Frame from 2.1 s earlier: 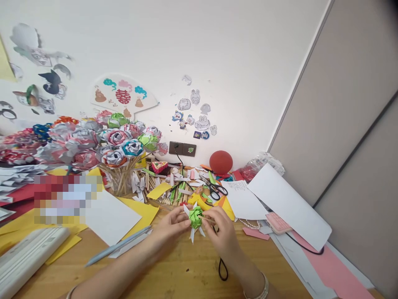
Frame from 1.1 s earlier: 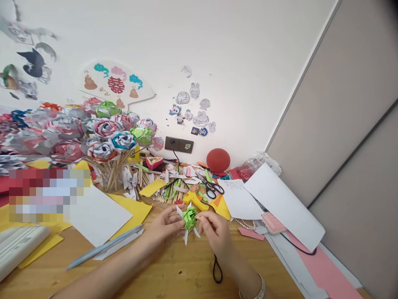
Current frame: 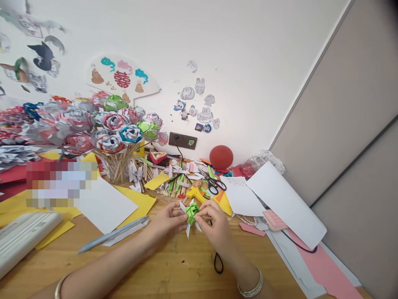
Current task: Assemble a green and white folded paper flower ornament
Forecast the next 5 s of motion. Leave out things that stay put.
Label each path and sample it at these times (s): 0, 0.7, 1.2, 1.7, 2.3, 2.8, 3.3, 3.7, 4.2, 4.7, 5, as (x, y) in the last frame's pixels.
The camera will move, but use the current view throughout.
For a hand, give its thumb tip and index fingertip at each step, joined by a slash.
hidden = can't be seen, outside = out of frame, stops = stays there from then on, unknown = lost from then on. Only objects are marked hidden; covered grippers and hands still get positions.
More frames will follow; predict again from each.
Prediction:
left hand: (190, 214)/(188, 206) (191, 215)/(187, 206) (191, 215)/(188, 206) (191, 217)/(189, 207) (192, 218)/(189, 210) (192, 219)/(189, 211) (191, 219)/(190, 209) (193, 221)/(192, 212) stops
right hand: (198, 217)/(196, 219) (197, 217)/(193, 218) (196, 219)/(193, 221) (198, 217)/(196, 224) (196, 221)/(195, 223) (197, 222)/(195, 226) (203, 216)/(201, 216) (202, 220)/(198, 222) (201, 222)/(200, 226) stops

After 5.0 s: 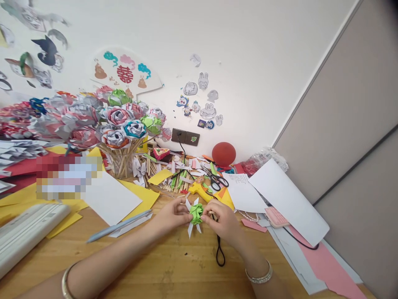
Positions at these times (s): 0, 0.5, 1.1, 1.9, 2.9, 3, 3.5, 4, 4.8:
right hand: (202, 216)/(203, 218) (205, 218)/(199, 222) (205, 219)/(200, 224) (205, 220)/(199, 225) (204, 219)/(199, 222) (204, 219)/(199, 221) (203, 221)/(200, 225) (202, 222)/(200, 226) (203, 220)/(199, 222)

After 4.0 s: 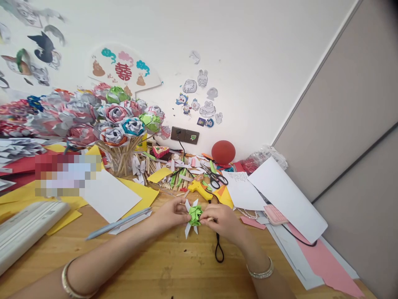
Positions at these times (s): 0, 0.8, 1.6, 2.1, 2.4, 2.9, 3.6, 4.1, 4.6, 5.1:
green and white paper flower: (195, 215) (195, 214) (195, 209) (195, 203) (197, 205) (197, 205) (197, 207) (198, 209) stops
thin wooden stick: (210, 219) (209, 220) (210, 228) hidden hidden hidden hidden hidden hidden hidden
left hand: (195, 219)/(192, 207) (195, 215)/(192, 205) (193, 209)/(193, 203) (191, 204)/(192, 195) (193, 207)/(193, 196) (193, 209)/(191, 197) (193, 211)/(192, 198) stops
right hand: (202, 220)/(199, 224) (202, 217)/(198, 220) (205, 216)/(197, 211) (206, 215)/(196, 206) (209, 209)/(205, 207) (204, 207)/(204, 211) (205, 209)/(205, 204) (205, 208)/(206, 204) stops

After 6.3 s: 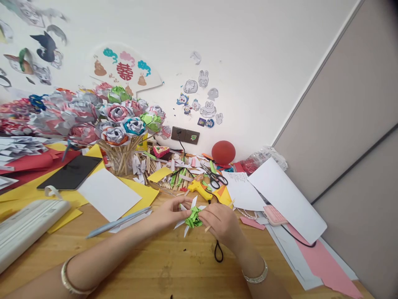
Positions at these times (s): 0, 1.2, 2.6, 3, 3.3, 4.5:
green and white paper flower: (193, 218) (193, 227) (191, 223) (192, 224) (192, 222) (194, 213)
thin wooden stick: (208, 228) (206, 218) (200, 226) hidden hidden (209, 217)
left hand: (195, 212)/(197, 203) (197, 221)/(200, 214) (194, 217)/(192, 210) (196, 217)/(194, 210) (196, 217)/(194, 209) (195, 211)/(191, 201)
right hand: (202, 217)/(199, 218) (198, 221)/(196, 220) (199, 223)/(195, 226) (197, 221)/(194, 220) (196, 219)/(194, 216) (202, 212)/(200, 214)

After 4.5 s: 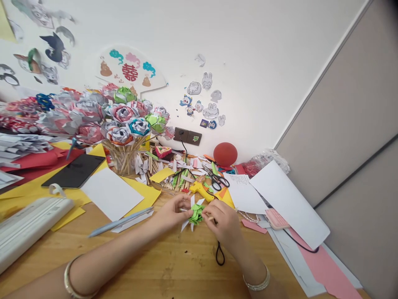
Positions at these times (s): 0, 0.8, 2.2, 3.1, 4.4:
thin wooden stick: (211, 219) (206, 221) hidden (203, 227) (207, 224)

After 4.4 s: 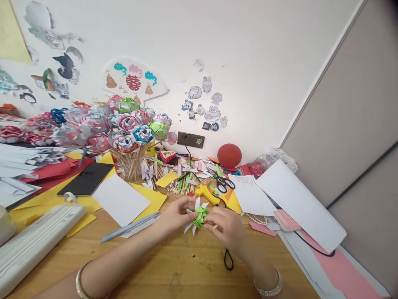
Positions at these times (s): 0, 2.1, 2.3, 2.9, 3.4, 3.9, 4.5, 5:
green and white paper flower: (200, 218) (203, 219) (202, 222) (206, 235) (208, 227) (206, 216) (201, 226) (201, 225)
thin wooden stick: (213, 228) (217, 206) (216, 209) (219, 206) (221, 204) (225, 204) hidden hidden
left hand: (203, 214)/(198, 204) (200, 219)/(197, 206) (200, 226)/(202, 210) (197, 218)/(201, 220) (193, 221)/(194, 225) (192, 210)/(193, 215) (200, 218)/(203, 216) (199, 217)/(200, 221)
right hand: (206, 222)/(204, 224) (210, 206)/(208, 206) (207, 209)/(206, 210) (206, 213)/(204, 214) (220, 206)/(215, 204) (216, 206)/(215, 206) (204, 216)/(201, 214) (205, 216)/(202, 213)

